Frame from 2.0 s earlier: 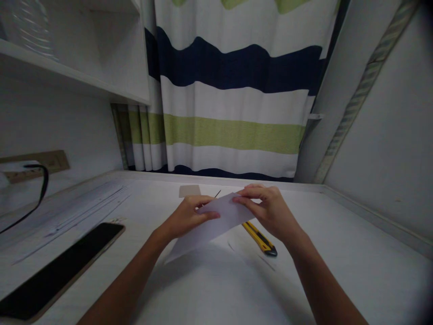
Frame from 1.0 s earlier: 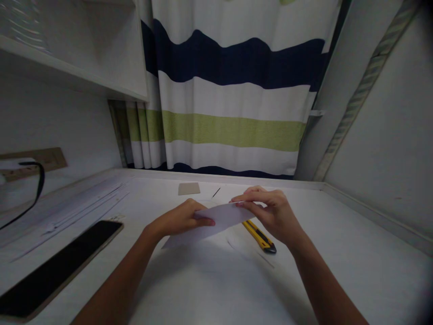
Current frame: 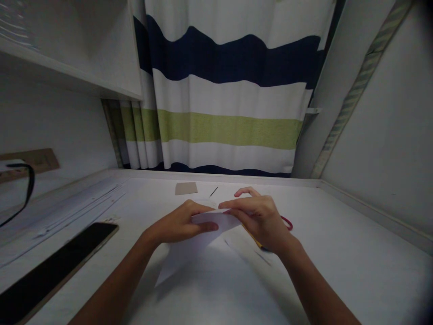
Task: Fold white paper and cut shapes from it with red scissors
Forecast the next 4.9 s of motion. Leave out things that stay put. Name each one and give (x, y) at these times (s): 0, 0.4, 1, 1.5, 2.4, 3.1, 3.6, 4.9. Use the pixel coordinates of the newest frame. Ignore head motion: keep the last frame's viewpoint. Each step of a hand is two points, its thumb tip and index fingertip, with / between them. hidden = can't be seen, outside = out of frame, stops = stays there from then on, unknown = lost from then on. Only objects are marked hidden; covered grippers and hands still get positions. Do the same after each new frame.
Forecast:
folded white paper: (198, 238) (199, 238) (205, 201) (203, 204) (203, 209) (199, 209) (201, 208) (196, 205)
left hand: (218, 227)/(218, 229) (218, 220)/(213, 231) (206, 197)/(206, 196) (206, 193)/(207, 188) (206, 194)/(208, 193) (203, 192)/(203, 190) (204, 193)/(205, 194) (198, 189)/(199, 188)
right hand: (228, 211)/(217, 211) (230, 210)/(218, 207) (245, 186)/(244, 174) (220, 205)/(216, 209) (217, 211)/(214, 216) (213, 220)/(209, 220) (207, 222)/(203, 217) (210, 231)/(204, 229)

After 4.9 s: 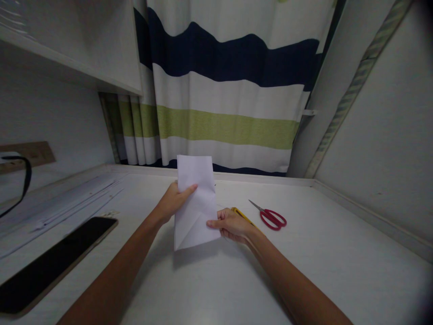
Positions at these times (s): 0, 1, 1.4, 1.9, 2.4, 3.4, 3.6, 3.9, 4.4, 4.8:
folded white paper: (196, 201) (192, 197) (205, 210) (201, 208) (198, 203) (192, 197) (202, 207) (205, 210) (206, 215) (209, 220)
left hand: (198, 186)/(198, 184) (195, 183)/(194, 183) (207, 193)/(208, 194) (205, 192)/(206, 193) (202, 188)/(202, 186) (195, 183)/(195, 183) (205, 191)/(205, 188) (207, 193)/(208, 193) (212, 198)/(213, 197) (215, 202)/(217, 199)
right hand: (209, 226)/(204, 224) (214, 219)/(205, 217) (218, 204)/(211, 210) (216, 212)/(213, 219) (213, 222)/(211, 226) (222, 216)/(214, 211) (222, 204)/(214, 202) (221, 202)/(215, 205) (224, 200)/(217, 204) (230, 195)/(225, 200)

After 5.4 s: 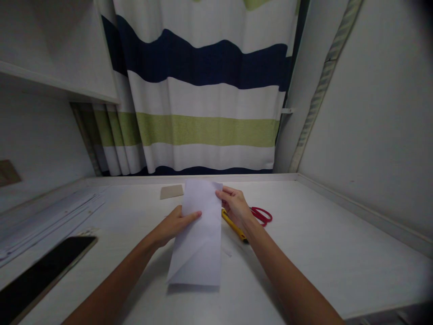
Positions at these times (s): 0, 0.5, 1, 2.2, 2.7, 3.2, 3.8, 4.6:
folded white paper: (200, 232) (201, 236) (190, 218) (201, 225) (208, 230) (203, 202) (200, 215) (199, 215)
left hand: (202, 213)/(205, 209) (204, 216)/(207, 215) (193, 201)/(192, 198) (181, 209)/(186, 209) (198, 217)/(204, 204) (193, 202)/(192, 191) (190, 197)/(191, 193) (190, 199)/(190, 196)
right hand: (216, 191)/(214, 192) (228, 182)/(223, 188) (206, 206)/(207, 213) (216, 205)/(209, 202) (221, 203)/(208, 209) (219, 194)/(218, 175) (212, 201)/(209, 188) (211, 202)/(206, 196)

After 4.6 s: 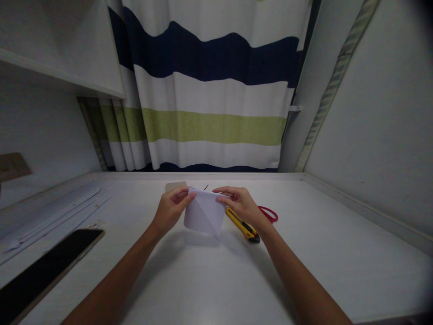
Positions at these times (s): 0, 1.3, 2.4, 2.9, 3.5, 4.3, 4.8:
left hand: (196, 196)/(196, 193) (196, 200)/(198, 198) (192, 195)/(192, 194) (194, 197)/(192, 198) (189, 192)/(185, 200) (193, 195)/(191, 200) (196, 200)/(192, 210)
right hand: (217, 199)/(212, 194) (218, 205)/(213, 203) (218, 203)/(212, 198) (219, 205)/(214, 200) (215, 204)/(209, 200) (218, 199)/(213, 196) (222, 195)/(219, 191)

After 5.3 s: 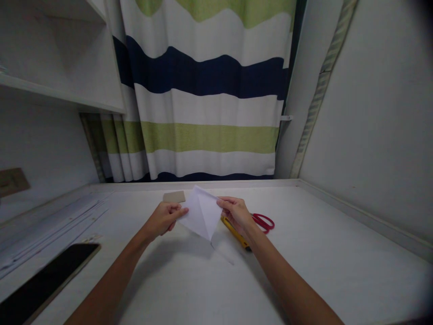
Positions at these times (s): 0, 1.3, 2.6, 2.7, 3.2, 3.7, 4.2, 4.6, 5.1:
folded white paper: (201, 213) (207, 242) (198, 229) (194, 225) (197, 235) (198, 234) (195, 289) (190, 306) (190, 306)
left hand: (189, 209)/(181, 221) (200, 224)/(193, 239) (191, 207)/(189, 218) (189, 205)/(186, 217) (193, 212)/(188, 222) (170, 195)/(170, 205) (193, 271)/(201, 259) (193, 301)/(198, 258) outside/(193, 260)
right hand: (218, 202)/(216, 200) (213, 208)/(212, 215) (206, 211)/(215, 224) (207, 212)/(214, 223) (205, 219)/(216, 228) (210, 219)/(220, 230) (214, 256)/(214, 253) (200, 271)/(193, 250) (214, 253)/(207, 238)

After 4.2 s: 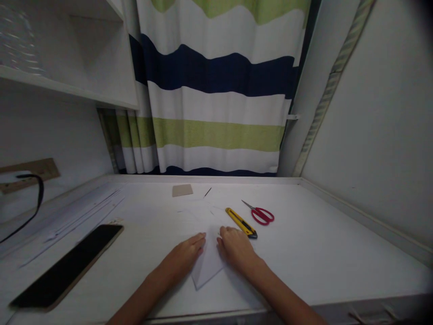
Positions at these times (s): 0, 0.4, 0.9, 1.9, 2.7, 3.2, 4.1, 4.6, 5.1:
folded white paper: (209, 259) (207, 269) (207, 269) (217, 260) (221, 266) (214, 243) (197, 202) (203, 208) (210, 215)
left hand: (203, 250)/(209, 242) (204, 271)/(207, 241) (202, 291)/(203, 242) (202, 253)/(206, 235) (218, 284)/(209, 232) (202, 239)/(198, 215) (189, 203)/(187, 196) (196, 202)/(197, 196) (202, 205)/(205, 202)
right hand: (220, 239)/(220, 237) (209, 251)/(202, 234) (222, 237)/(215, 225) (222, 245)/(222, 224) (226, 245)/(227, 224) (226, 232)/(221, 220) (221, 214)/(218, 210) (218, 215)/(217, 208) (220, 212)/(216, 207)

